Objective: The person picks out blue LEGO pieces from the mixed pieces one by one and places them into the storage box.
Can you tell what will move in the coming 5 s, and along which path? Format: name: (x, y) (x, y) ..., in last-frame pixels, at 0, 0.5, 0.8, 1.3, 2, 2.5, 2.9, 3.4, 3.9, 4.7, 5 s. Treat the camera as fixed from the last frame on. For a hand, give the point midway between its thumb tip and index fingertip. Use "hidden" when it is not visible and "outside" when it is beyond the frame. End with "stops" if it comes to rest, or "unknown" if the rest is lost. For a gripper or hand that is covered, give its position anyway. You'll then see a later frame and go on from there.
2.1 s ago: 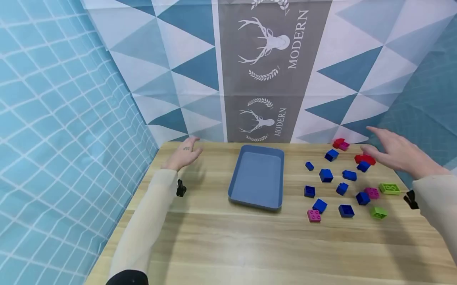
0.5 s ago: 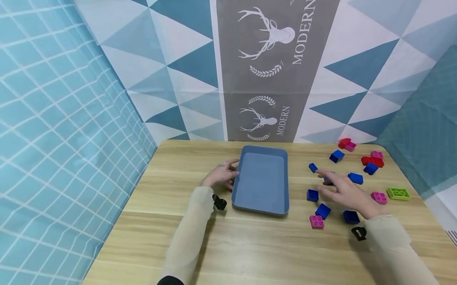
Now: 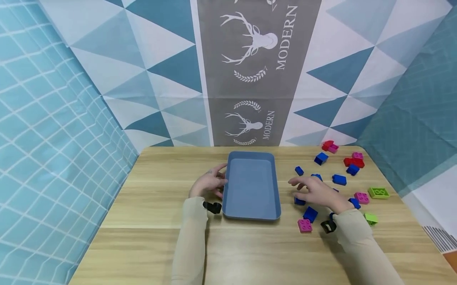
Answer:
blue-gray storage tray: (251, 186) (254, 177) (257, 172) stops
dark blue square LEGO brick: (299, 200) (299, 198) (299, 198) (292, 190) (276, 196) (272, 205) (272, 207) (272, 202) (273, 197) stops
right hand: (289, 191) (295, 196) (296, 201) (289, 194) (271, 199) (268, 207) (267, 212) (268, 205) (268, 199) (267, 195) (290, 174)

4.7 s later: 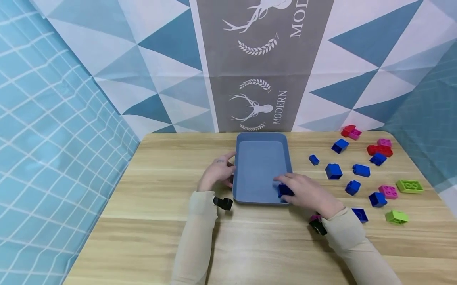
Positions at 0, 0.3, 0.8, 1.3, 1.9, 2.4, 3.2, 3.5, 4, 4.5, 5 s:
large blue LEGO brick: (333, 171) (333, 171) (333, 171) (333, 170) (330, 167) (315, 163) (288, 166) (269, 170) (252, 185) (244, 190) (244, 189)
right hand: (276, 188) (304, 166) (331, 164) (326, 168) (322, 166) (308, 164) (281, 168) (262, 172) (247, 187) (245, 195) (244, 195)

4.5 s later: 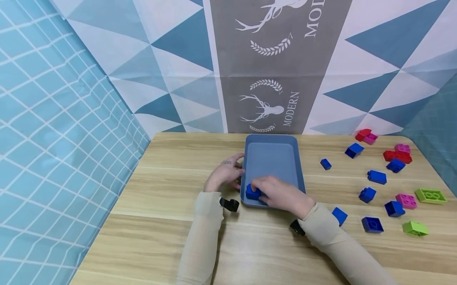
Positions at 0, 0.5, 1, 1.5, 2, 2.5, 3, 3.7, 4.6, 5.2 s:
small blue LEGO brick: (326, 164) (326, 164) (326, 164) (326, 164) (326, 164) (326, 164) (327, 165) (325, 169) (321, 163) (305, 164)
right hand: (253, 197) (253, 198) (254, 196) (281, 174) (319, 163) (320, 164) (322, 168) (320, 172) (318, 163) (302, 166)

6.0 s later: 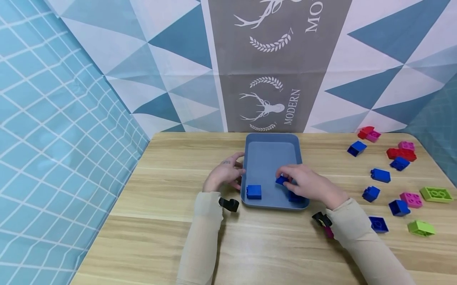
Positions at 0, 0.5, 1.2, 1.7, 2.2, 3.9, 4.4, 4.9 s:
small blue LEGO brick: (282, 180) (275, 188) (274, 193) stops
right hand: (278, 183) (271, 191) (270, 196) (274, 192) (300, 177) unknown

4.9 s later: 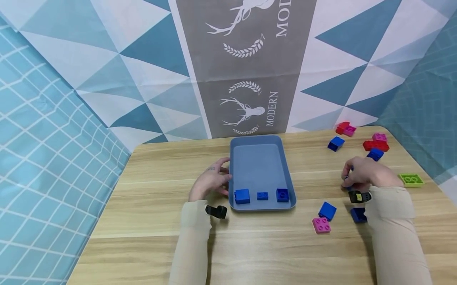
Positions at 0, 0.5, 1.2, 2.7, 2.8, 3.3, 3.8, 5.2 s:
chunky blue LEGO brick: (349, 181) (339, 170) (311, 156) (279, 175) stops
right hand: (343, 183) (332, 174) (305, 158) (271, 176) (271, 176) (271, 176) (271, 176) (326, 158)

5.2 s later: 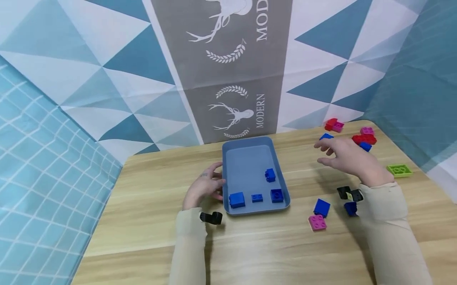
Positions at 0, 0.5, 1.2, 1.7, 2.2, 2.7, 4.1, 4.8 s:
narrow blue LEGO brick: (348, 162) (348, 162) (348, 160) (345, 159) (332, 152) (309, 153) (259, 171) (250, 178)
right hand: (315, 155) (345, 153) (343, 160) (340, 162) (323, 153) (301, 154) (253, 174) (246, 180)

